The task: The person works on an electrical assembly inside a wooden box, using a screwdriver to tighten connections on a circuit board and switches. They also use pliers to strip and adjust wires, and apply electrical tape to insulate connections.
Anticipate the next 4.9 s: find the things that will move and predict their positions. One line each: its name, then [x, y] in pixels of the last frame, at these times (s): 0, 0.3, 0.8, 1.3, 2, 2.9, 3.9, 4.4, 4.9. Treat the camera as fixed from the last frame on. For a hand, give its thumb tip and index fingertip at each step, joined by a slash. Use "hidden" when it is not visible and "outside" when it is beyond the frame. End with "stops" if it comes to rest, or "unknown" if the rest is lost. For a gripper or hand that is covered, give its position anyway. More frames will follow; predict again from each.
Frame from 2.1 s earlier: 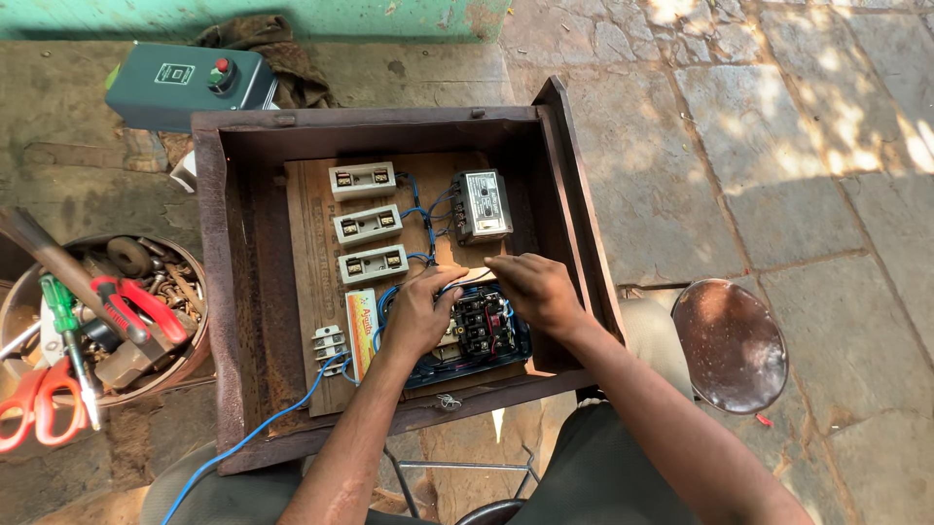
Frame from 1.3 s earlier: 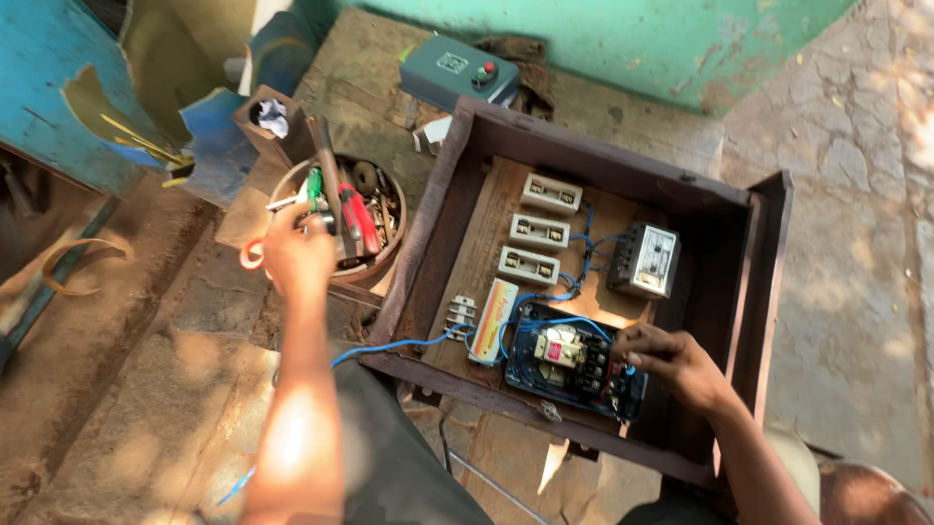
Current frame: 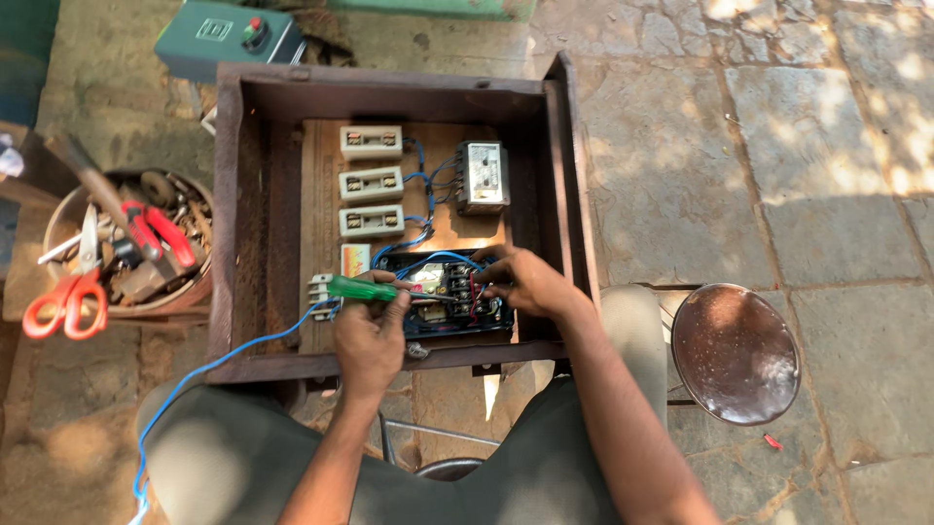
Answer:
green-handled screwdriver: [376, 292] [378, 304] [358, 328] [282, 413] [333, 428] [376, 421] [381, 318] [378, 334] [395, 314]
metal screwdriver shaft: hidden hidden [413, 334] [528, 419] [506, 463] [495, 440] hidden hidden hidden
left hand: [405, 289]/[399, 280] [401, 304]/[389, 293] [350, 329]/[358, 314] [277, 408]/[302, 381] [318, 411]/[344, 392] [372, 398]/[396, 385] [392, 320]/[368, 308] [385, 344]/[365, 332] [372, 336]/[375, 326]
right hand: [484, 298]/[472, 279] [477, 303]/[469, 290] [427, 347]/[427, 330] [492, 427]/[495, 411] [465, 458]/[469, 452] [432, 433]/[434, 418] [406, 363]/[411, 344] [398, 381]/[403, 368] [319, 364]/[319, 335]

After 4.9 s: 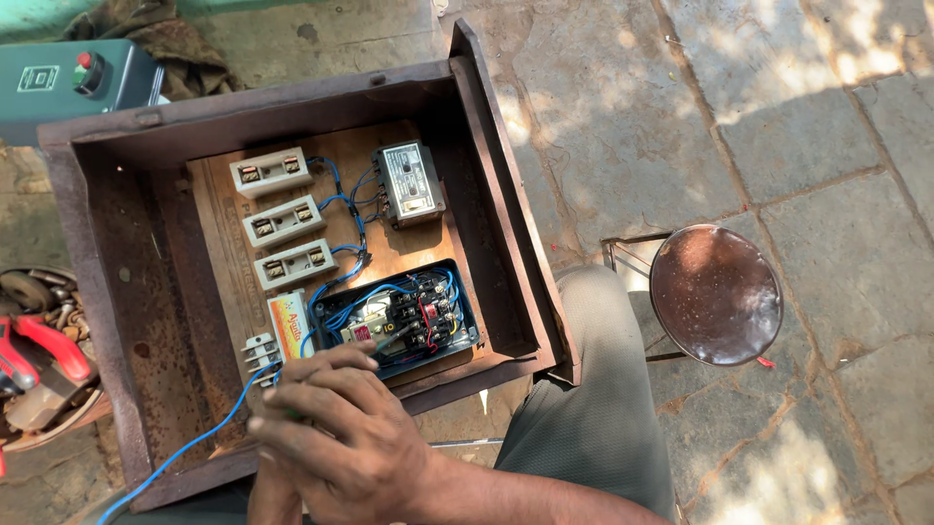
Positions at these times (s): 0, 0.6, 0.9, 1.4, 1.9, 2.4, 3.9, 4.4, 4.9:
green-handled screwdriver: [343, 372] [345, 355] [347, 356] [344, 360] [327, 386] [333, 384] [307, 342] [312, 340] [316, 341]
short blue wire: [379, 289] [379, 289] [379, 289] [379, 289] [379, 289] [379, 289] [404, 274] stops
left hand: [332, 389]/[335, 374] [348, 361]/[373, 341] [319, 373]/[360, 351] [326, 363]/[373, 348] [333, 362]/[368, 343] [336, 363]/[364, 336] [368, 322]/[365, 314] [374, 321]/[370, 314] [377, 322]/[374, 314]
right hand: [271, 451]/[261, 423] [310, 429]/[272, 398] [298, 431]/[264, 405] [297, 417]/[263, 391] [300, 430]/[265, 409] [290, 432]/[275, 399] [453, 309]/[456, 289] stops

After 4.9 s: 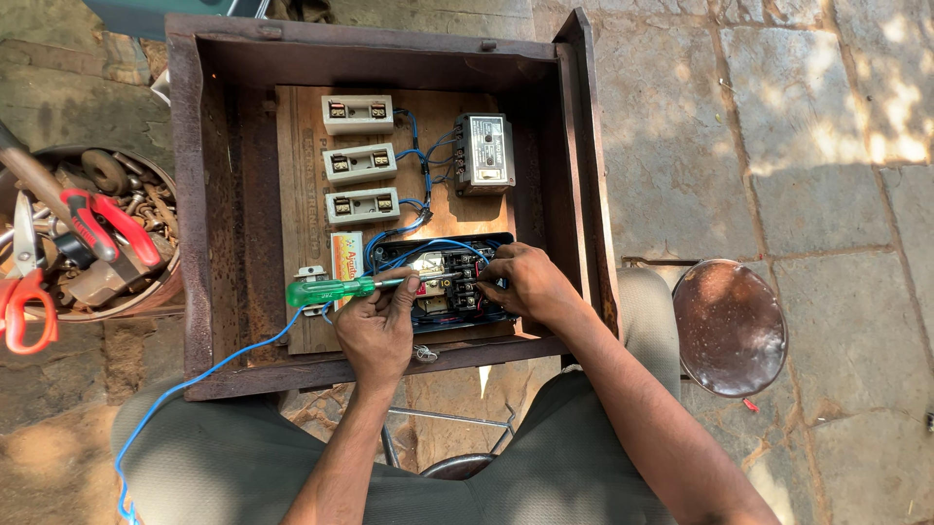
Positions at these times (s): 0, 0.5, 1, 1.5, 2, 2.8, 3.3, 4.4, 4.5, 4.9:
green-handled screwdriver: [352, 289] [351, 287] [355, 288] [385, 294] [392, 296] [377, 304] [365, 321] [366, 308] stops
left hand: [413, 283]/[410, 275] [413, 282]/[410, 274] [416, 283]/[415, 277] [435, 291]/[433, 284] [437, 291]/[435, 285] [377, 313]/[409, 300] [395, 318]/[398, 285] [375, 304]/[355, 301] [375, 302]/[355, 301] [394, 301]/[372, 304]
right hand: [481, 286]/[483, 276] [479, 289]/[480, 281] [483, 287]/[476, 275] [484, 274]/[477, 253] [477, 263]/[478, 252] [332, 360]/[313, 326] [364, 333]/[350, 298] [460, 273]/[471, 276] stops

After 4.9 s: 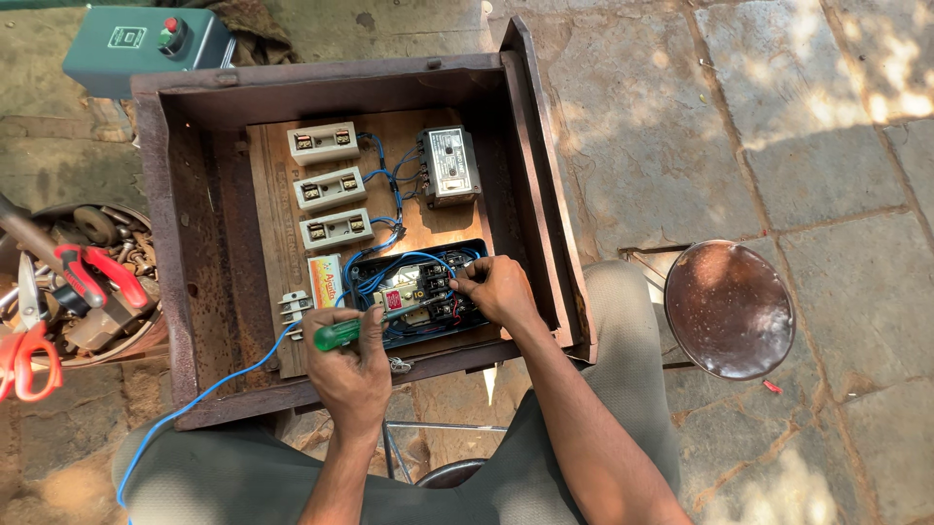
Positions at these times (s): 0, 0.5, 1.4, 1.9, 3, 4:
green-handled screwdriver: [360, 325] [356, 308] [366, 294] [361, 294] [381, 295] [379, 295]
left hand: [382, 319]/[363, 324] [365, 299]/[328, 276] [320, 288]/[342, 293] [297, 294]/[340, 289] [322, 271]/[352, 298] [341, 278]/[365, 301]
right hand: [451, 283]/[463, 284] [444, 276]/[456, 276] [441, 270]/[449, 270] [442, 270]/[451, 271] [447, 266]/[456, 264] [448, 267]/[456, 265]

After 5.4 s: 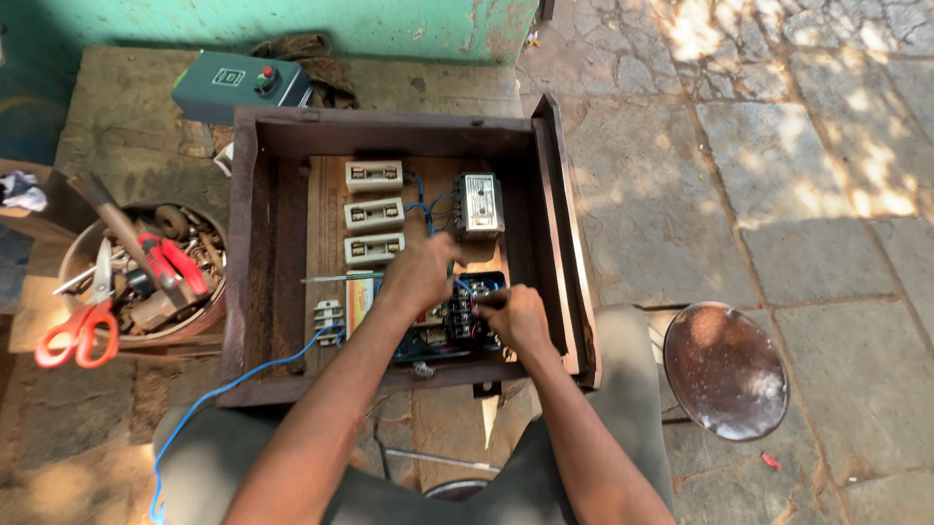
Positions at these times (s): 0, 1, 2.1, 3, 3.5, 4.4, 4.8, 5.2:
green-handled screwdriver: [372, 276] hidden [483, 257] [535, 288] [513, 283] [515, 284] [513, 286] [511, 301]
short blue wire: [461, 284] [468, 295] hidden [466, 296] [471, 297] stops
left hand: [456, 277]/[464, 261] [446, 296]/[461, 294] [523, 247]/[524, 242] [463, 295]/[458, 287] [469, 298]/[463, 293] [468, 300]/[464, 294] [471, 301]/[464, 295] [475, 306]/[470, 303]
right hand: [473, 307]/[480, 299] [478, 334]/[477, 322] [484, 307]/[482, 282] [580, 285]/[525, 300] [551, 271]/[511, 301] [556, 268]/[516, 305] [548, 271]/[513, 308] [546, 282]/[516, 319]

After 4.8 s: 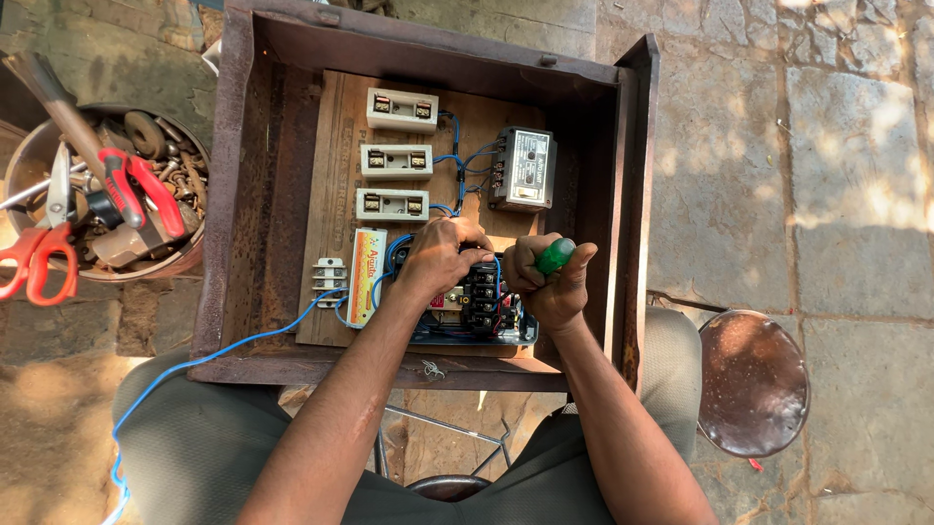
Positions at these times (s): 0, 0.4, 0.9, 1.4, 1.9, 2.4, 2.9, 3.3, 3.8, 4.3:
green-handled screwdriver: [549, 261] [544, 278] [578, 261] [567, 263] [574, 262] [554, 262] [570, 270] [558, 283] [560, 305] [562, 306]
left hand: [492, 261]/[484, 253] [496, 268]/[490, 263] [470, 249]/[488, 254] [472, 257]/[486, 257] [487, 258]/[493, 258] [478, 260]/[492, 267] [470, 259]/[480, 265] [470, 260]/[482, 261] [467, 261]/[491, 264] [482, 266]/[500, 268]
right hand: [597, 254]/[542, 284] [592, 267]/[543, 296] [643, 263]/[569, 275] [622, 279]/[552, 271] [625, 279]/[558, 267] [596, 267]/[542, 269] [620, 272]/[555, 282] [599, 290]/[542, 293] [599, 322]/[540, 310] [592, 319]/[546, 304]

